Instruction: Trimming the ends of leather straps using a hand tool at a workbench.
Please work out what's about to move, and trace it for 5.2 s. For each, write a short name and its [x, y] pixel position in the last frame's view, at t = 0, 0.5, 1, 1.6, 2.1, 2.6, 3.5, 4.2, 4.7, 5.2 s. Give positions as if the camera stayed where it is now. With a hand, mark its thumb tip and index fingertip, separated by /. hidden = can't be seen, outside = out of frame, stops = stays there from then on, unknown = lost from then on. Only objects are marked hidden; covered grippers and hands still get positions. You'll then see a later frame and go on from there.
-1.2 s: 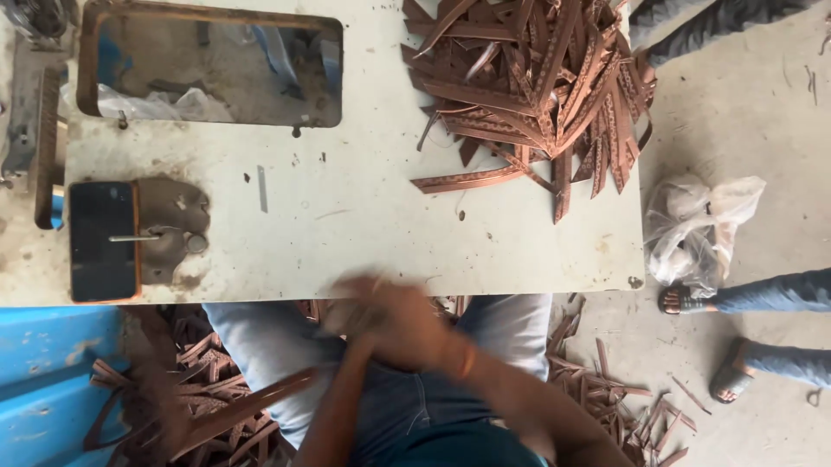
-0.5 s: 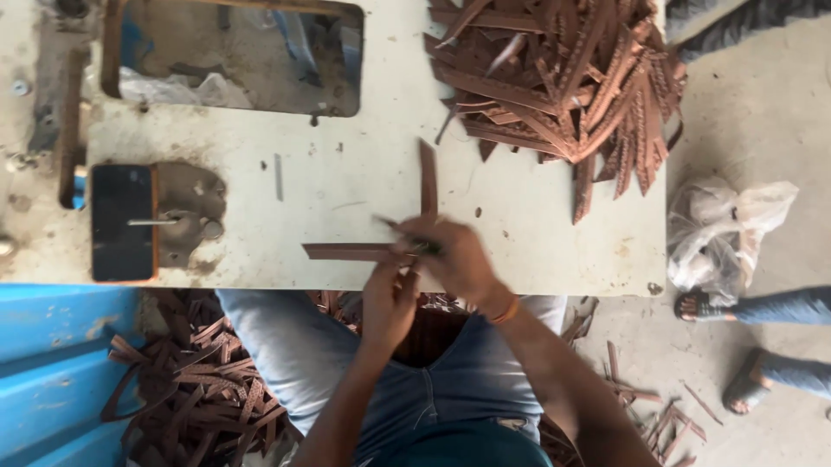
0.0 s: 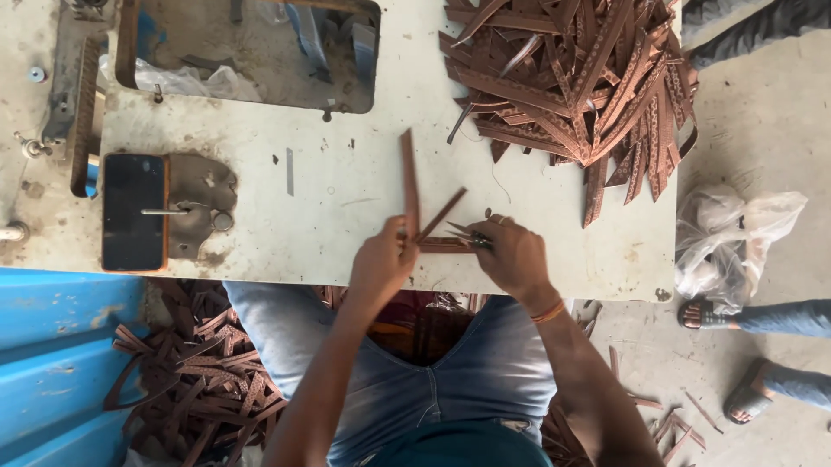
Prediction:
V-shaped brown leather strap: [413, 223] [431, 218] [434, 223] [433, 221] [433, 224] [430, 223] [434, 226] [431, 229] [429, 227] [437, 230]
small thread snips: [473, 239] [462, 232] [475, 244] [449, 246] [449, 244] [446, 245] [464, 249] [480, 231] [442, 248] [465, 248]
left hand: [413, 247]/[406, 227] [426, 251]/[421, 233] [424, 243]/[426, 238] [426, 242]/[428, 240] [424, 243]/[423, 244] [418, 243]/[419, 243] [412, 242]/[418, 247] [412, 245]/[412, 247] [414, 247]/[414, 247] [400, 248]/[404, 250]
right hand: [471, 240]/[469, 231] [441, 234]/[447, 235] [458, 254]/[469, 227] [453, 251]/[452, 243] [453, 250]/[453, 242] [448, 244]/[446, 241] [448, 255]/[466, 234] [472, 235]/[478, 220] [441, 252]/[442, 239] [451, 256]/[460, 250]

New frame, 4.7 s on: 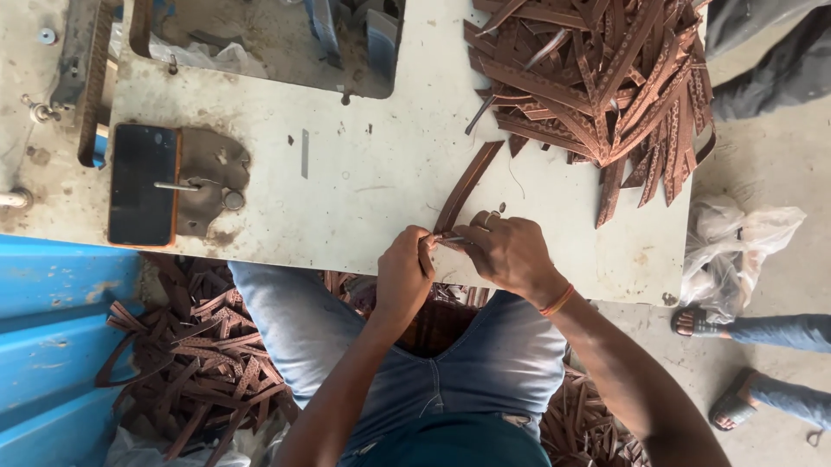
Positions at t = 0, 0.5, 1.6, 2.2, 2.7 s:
small thread snips: [456, 240] [478, 241] [443, 231] [438, 230] [467, 250]
left hand: [427, 237]/[426, 238] [412, 238]/[415, 241] [407, 230]/[408, 232] [408, 231]/[410, 233] [399, 231]/[402, 236]
right hand: [455, 244]/[456, 231] [463, 248]/[473, 243] [443, 239]/[449, 224] [437, 236]/[439, 227] [464, 250]/[474, 235]

